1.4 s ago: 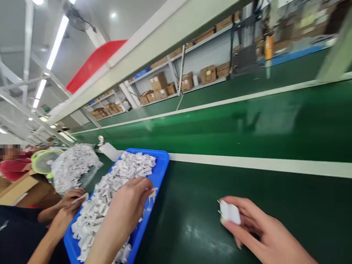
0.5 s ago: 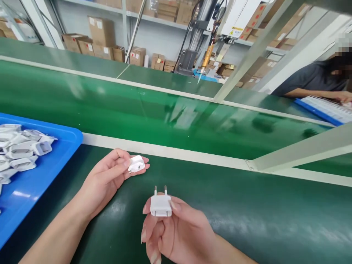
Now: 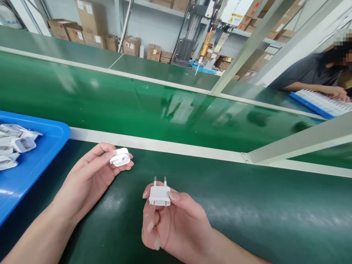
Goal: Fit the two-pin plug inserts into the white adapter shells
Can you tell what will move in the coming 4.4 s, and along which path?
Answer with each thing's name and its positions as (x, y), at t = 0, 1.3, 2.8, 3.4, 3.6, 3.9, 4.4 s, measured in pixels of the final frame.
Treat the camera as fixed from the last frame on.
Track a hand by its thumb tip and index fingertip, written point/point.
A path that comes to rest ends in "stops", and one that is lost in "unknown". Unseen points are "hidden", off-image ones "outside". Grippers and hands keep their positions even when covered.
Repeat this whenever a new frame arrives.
white two-pin plug insert: (159, 195) (157, 192) (147, 218) (154, 189) (154, 192) (162, 180) (151, 201)
left hand: (115, 152)/(116, 156) (116, 148)/(120, 151) stops
right hand: (167, 189)/(147, 197) (161, 185)/(146, 199) (148, 237)/(137, 211) (158, 183)/(145, 183) (158, 184)/(144, 184) (167, 169)/(152, 179) (157, 194)/(140, 196)

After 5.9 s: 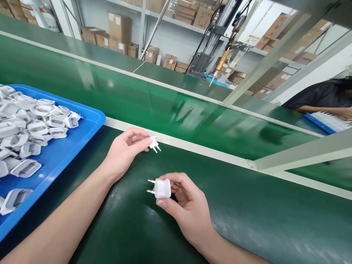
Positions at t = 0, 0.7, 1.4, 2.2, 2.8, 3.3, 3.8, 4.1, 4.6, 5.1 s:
white two-pin plug insert: (162, 188) (170, 181) (165, 181) (165, 179) (168, 177) (168, 178) (171, 179) (171, 179) (169, 177) (158, 189)
white two-pin plug insert: (153, 144) (154, 143) (154, 144) (154, 143) (154, 142) (165, 143) (163, 150) (159, 146) (155, 140) (159, 156)
left hand: (154, 139)/(148, 137) (155, 139)/(149, 137) (155, 140)/(149, 137) (154, 139)/(149, 137) (155, 139)/(149, 137) (163, 151)/(171, 142) (161, 141)/(165, 141) (156, 137)/(165, 136) (152, 131)/(154, 137) (160, 160)/(158, 154)
right hand: (154, 198)/(160, 182) (176, 166)/(159, 176) (173, 183)/(164, 171) (173, 177)/(164, 169) (177, 176)/(164, 170) (175, 175)/(165, 171) (177, 171)/(167, 177) (175, 171)/(166, 175) (173, 173)/(161, 175) (157, 194)/(152, 178)

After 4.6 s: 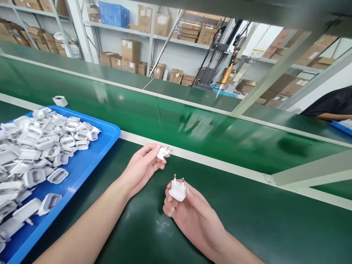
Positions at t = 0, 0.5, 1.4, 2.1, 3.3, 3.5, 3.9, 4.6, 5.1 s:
white two-pin plug insert: (178, 190) (168, 201) (158, 211) (351, 193) (226, 216) (220, 211) (204, 207) (209, 196) (197, 202)
white two-pin plug insert: (163, 153) (167, 169) (146, 172) stops
white adapter shell: (61, 101) (61, 101) (90, 104) (206, 229) (198, 218) (191, 219) (182, 236) (185, 212) (184, 215)
left hand: (161, 145)/(162, 151) (168, 173)/(166, 166) (97, 107)/(89, 102) (192, 200)/(204, 199) (205, 241)/(209, 200) (196, 230)/(207, 202) (193, 248)/(200, 205) (195, 225)/(187, 203) (197, 224)/(188, 201)
right hand: (181, 186)/(170, 188) (167, 205)/(162, 190) (154, 221)/(149, 208) (332, 191)/(316, 173) (227, 214)/(223, 210) (219, 211)/(224, 210) (203, 207)/(209, 205) (212, 186)/(206, 183) (193, 202)/(195, 201)

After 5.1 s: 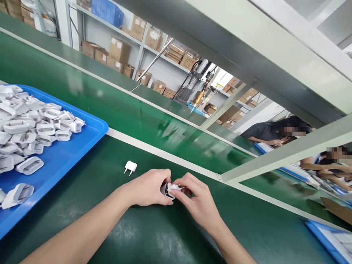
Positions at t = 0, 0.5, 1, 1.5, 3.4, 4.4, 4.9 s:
white two-pin plug insert: (131, 166) (131, 166) (131, 166) (131, 166) hidden (154, 147) (169, 142)
white adapter shell: hidden outside outside outside outside hidden (150, 129)

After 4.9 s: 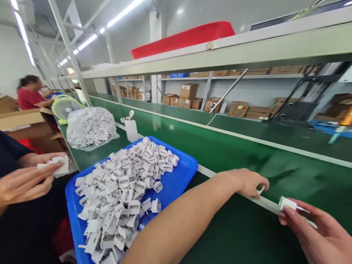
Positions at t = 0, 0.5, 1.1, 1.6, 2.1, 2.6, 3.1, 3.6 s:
white two-pin plug insert: (288, 205) outside outside outside outside hidden hidden hidden
white adapter shell: (260, 188) outside outside outside outside hidden hidden hidden
left hand: (264, 191)/(258, 188) outside outside outside outside outside (125, 193)/(149, 185) (274, 224)/(264, 202)
right hand: (287, 204)/(285, 201) outside outside outside outside outside unknown

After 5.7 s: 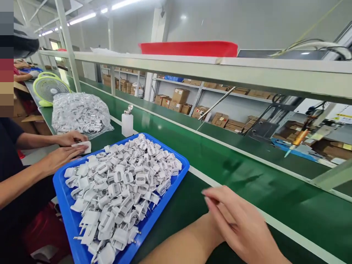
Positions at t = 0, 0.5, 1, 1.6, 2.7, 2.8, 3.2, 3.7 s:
white adapter shell: hidden hidden (241, 224) (272, 249) (259, 229) (258, 231) (265, 243) (256, 238)
white two-pin plug insert: hidden (164, 166) (232, 205) (270, 258) (280, 233) (280, 231) (259, 244) (256, 247)
right hand: (212, 203)/(203, 197) (164, 167)/(160, 169) (238, 208)/(235, 199) outside unknown

